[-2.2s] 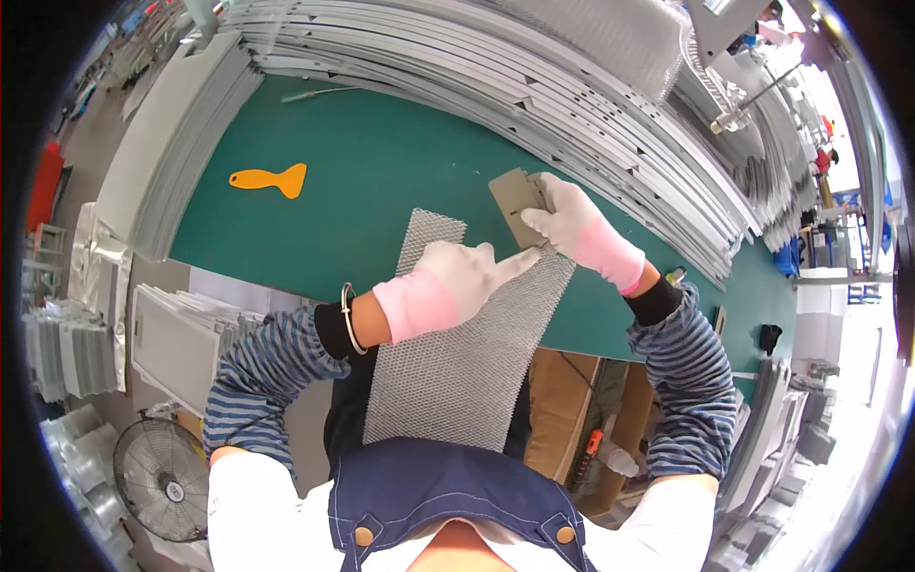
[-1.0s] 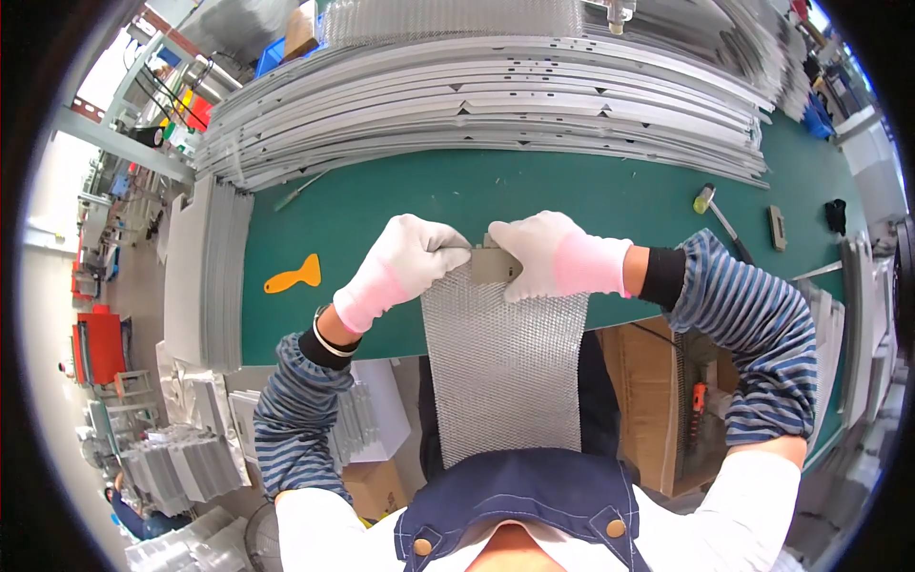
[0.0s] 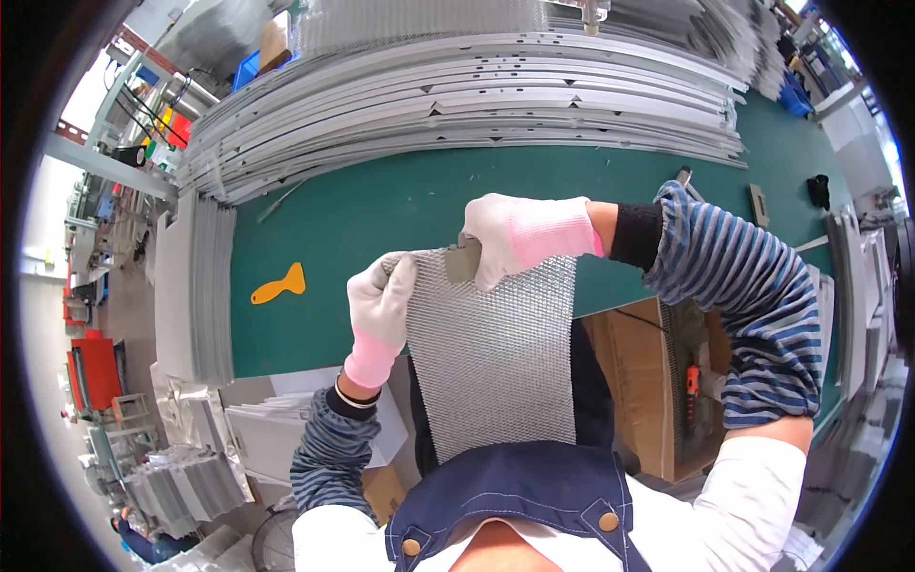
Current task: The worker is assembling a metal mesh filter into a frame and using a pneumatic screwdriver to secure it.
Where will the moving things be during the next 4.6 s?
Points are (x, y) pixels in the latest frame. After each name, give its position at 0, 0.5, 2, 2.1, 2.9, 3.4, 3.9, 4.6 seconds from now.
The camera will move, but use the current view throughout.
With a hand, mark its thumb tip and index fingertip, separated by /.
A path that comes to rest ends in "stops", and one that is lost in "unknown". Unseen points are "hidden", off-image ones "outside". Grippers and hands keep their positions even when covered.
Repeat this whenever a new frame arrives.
silver metal mesh sheet: (495, 349) (471, 352) (479, 347) (485, 341) (493, 345) (499, 333) (471, 340) (494, 370)
gray plastic latch handle: (465, 260) (488, 252) (483, 244) (481, 246) (485, 243) (478, 237) (485, 237) (516, 276)
left hand: (410, 259)/(423, 263) (421, 253)/(437, 253) (417, 246)/(432, 247) (412, 246)/(421, 245) (478, 213)/(473, 157) (466, 283)/(441, 230) (399, 241)/(414, 233) (422, 286)/(418, 233)
right hand: (485, 291)/(482, 265) (500, 284)/(497, 266) (497, 267)/(490, 238) (514, 254)/(509, 227) (542, 250)/(516, 191) (478, 264)/(483, 222) (576, 128)/(566, 106) (687, 203)/(664, 188)

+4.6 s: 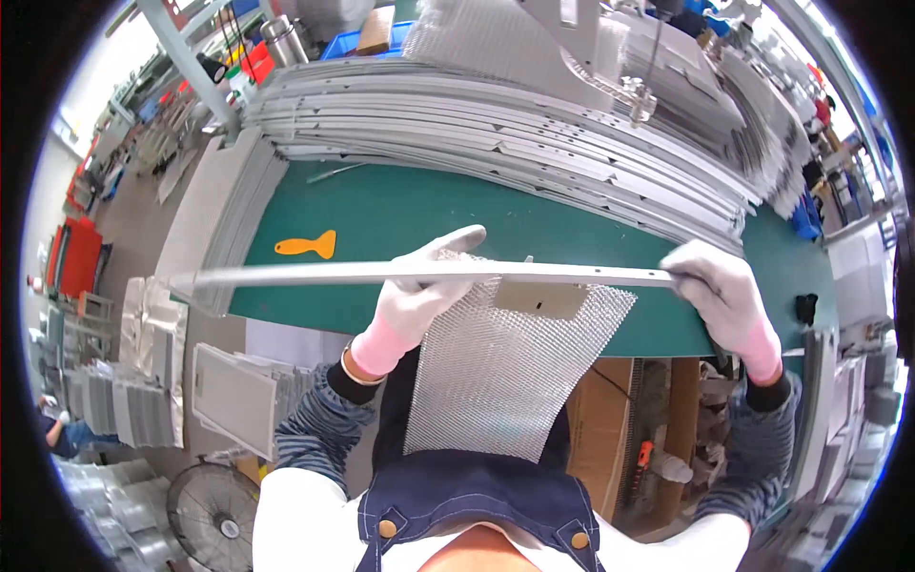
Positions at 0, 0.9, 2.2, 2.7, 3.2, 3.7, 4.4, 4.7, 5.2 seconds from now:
silver metal mesh sheet: (500, 366) (475, 371) (494, 395) (514, 373) (485, 329) (469, 343) (387, 236) (223, 93) (473, 372)
gray plastic latch handle: (540, 296) (531, 302) (558, 323) (604, 293) (543, 242) (533, 259) (388, 35) hidden (363, 357)
aluminum frame strip: (393, 272) (374, 251) (352, 223) (410, 333) (402, 345) (389, 349) (276, 250) (145, 213) (442, 449)
left hand: (466, 279)/(476, 237) (439, 280)/(449, 236) (470, 301)/(474, 282) (528, 260)/(512, 258) (438, 259)/(443, 267) (444, 241)/(442, 261) (286, 189)/(296, 207) (123, 155)/(149, 133) (425, 402)/(433, 394)
right hand: (683, 276)/(669, 262) (617, 298)/(584, 269) (552, 307)/(561, 281) (593, 265)/(609, 265) (521, 218)/(546, 221) (515, 234)/(542, 243) (563, 9)/(554, 23) outside (552, 342)/(551, 325)

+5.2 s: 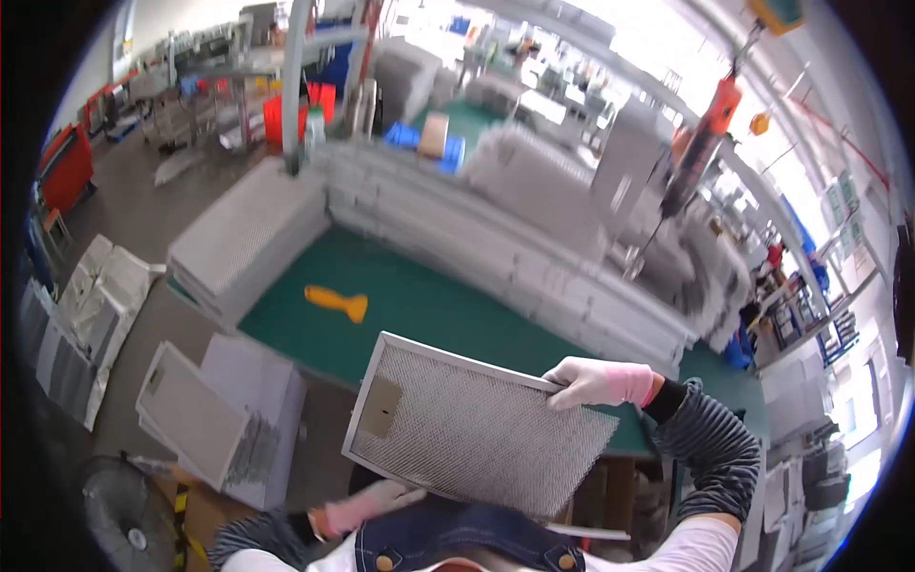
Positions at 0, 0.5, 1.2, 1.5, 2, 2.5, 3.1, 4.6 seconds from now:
silver metal mesh sheet: (479, 432) (458, 461) (473, 461) (476, 465) (473, 447) (474, 407) (505, 472) (456, 465)
gray plastic latch handle: (380, 408) (370, 439) (381, 436) (388, 445) (411, 400) (575, 391) (588, 483) (547, 456)
aluminum frame strip: (443, 495) (441, 512) (465, 505) (466, 514) (438, 502) (487, 337) (498, 418) (428, 408)
left hand: (412, 462)/(413, 460) (473, 423)/(464, 410) (474, 425)/(453, 415) (467, 425)/(449, 414) (360, 459)/(359, 457) (484, 374)/(469, 354) (479, 427)/(470, 417) (410, 413)/(416, 406)
right hand: (549, 410)/(541, 403) (519, 440)/(506, 427) (525, 435)/(508, 421) (541, 439)/(528, 415) (569, 461)/(567, 454) (495, 520)/(491, 489) (514, 433)/(520, 427) (441, 426)/(449, 423)

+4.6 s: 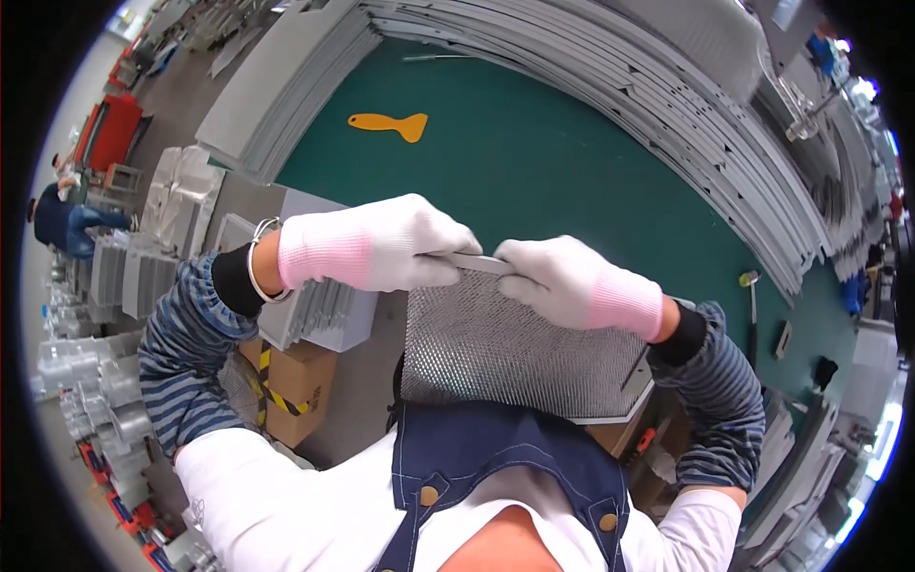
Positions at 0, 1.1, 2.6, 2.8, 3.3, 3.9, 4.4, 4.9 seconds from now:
silver metal mesh sheet: (512, 350) (513, 331) (543, 271) (715, 145) (672, 145) (676, 200) (521, 347) (515, 318)
gray plastic latch handle: (633, 366) (624, 367) (673, 273) (671, 261) (643, 250) (511, 293) (392, 324) (413, 281)
aluminum frame strip: (486, 265) (482, 237) (540, 168) (539, 123) (533, 122) (519, 112) (533, 265) (559, 257)
left hand: (453, 273)/(467, 262) (419, 295)/(416, 248) (372, 139)/(441, 135) (476, 38)/outside (550, 49)/(546, 62) (636, 25)/(618, 19) (628, 319)/(622, 296) (414, 218)/(431, 187)
right hand: (503, 291)/(518, 284) (511, 257)/(525, 258) (604, 328)/(603, 292) (740, 239)/(741, 228) (700, 235)/(703, 223) (645, 347)/(666, 276) (675, 336)/(667, 313) (678, 350)/(672, 347)

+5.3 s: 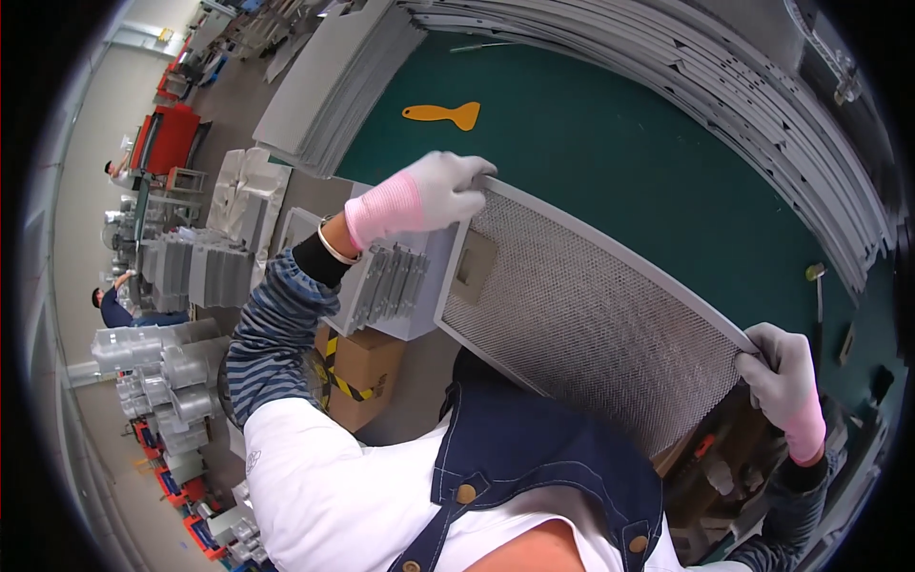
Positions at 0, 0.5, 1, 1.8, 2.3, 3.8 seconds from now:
silver metal mesh sheet: (589, 315) (604, 310) (606, 314) (589, 339) (635, 95) (624, 289)
gray plastic latch handle: (475, 266) (498, 249) (499, 258) (522, 257) (552, 257) hidden
aluminum frame strip: (629, 257) (644, 249) (639, 256) (670, 293) (403, 134) (491, 281)
left hand: (477, 196)/(486, 176) (499, 242)/(491, 186) (511, 244)/(491, 192) (644, 332)/(652, 306) (354, 28)/outside (679, 219)/(688, 193)
right hand: (745, 361)/(739, 359) (744, 366)/(739, 363) (743, 375)/(739, 362) (721, 346)/(721, 308) (838, 230)/(830, 167) (707, 252)/(782, 198)

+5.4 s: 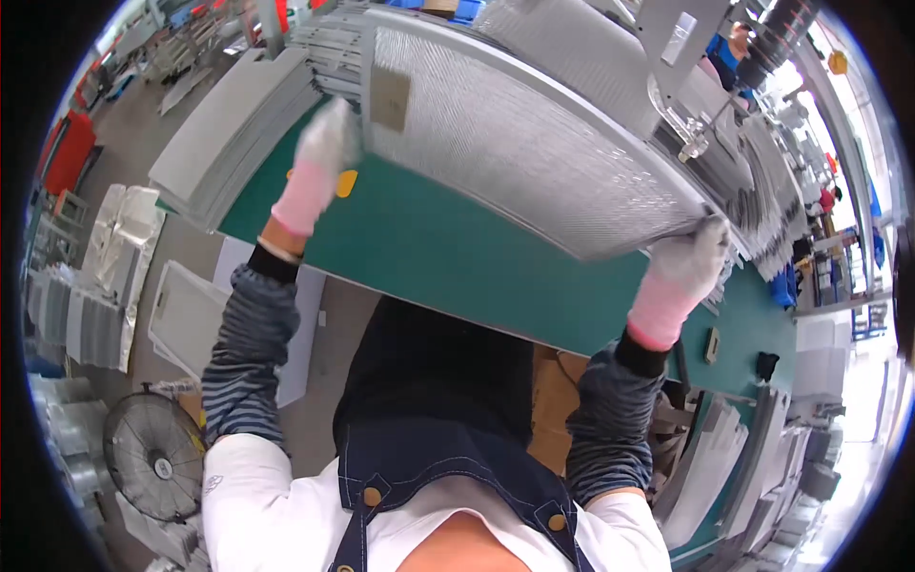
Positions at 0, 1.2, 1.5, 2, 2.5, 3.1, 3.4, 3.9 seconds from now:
silver metal mesh sheet: (515, 150) (481, 143) (495, 140) (493, 139) (480, 142) (471, 138) (474, 139) (446, 144)
gray plastic latch handle: (389, 99) (424, 90) (450, 90) (451, 87) (427, 96) (424, 97) (429, 97) (392, 99)
aluminum frame strip: (550, 92) (501, 114) (520, 117) (515, 120) (507, 114) (489, 118) (492, 119) (456, 129)
yellow-tipped hammer with black grip: (682, 362) (684, 263) (686, 251) (719, 238) (591, 283) (602, 279) (600, 279) (661, 309)
left hand: (347, 113)/(353, 122) (601, 221)/(590, 202) (602, 220)/(597, 206) (594, 223)/(593, 205) (583, 235)/(596, 181) (565, 220)/(578, 184) (567, 218)/(578, 185) (561, 239)/(551, 216)
right hand: (686, 219)/(682, 218) (669, 240)/(660, 223) (665, 219)/(656, 220) (672, 215)/(664, 217) (622, 261)/(607, 262) (609, 251)/(588, 251) (597, 243)/(575, 250) (728, 172)/(737, 161)

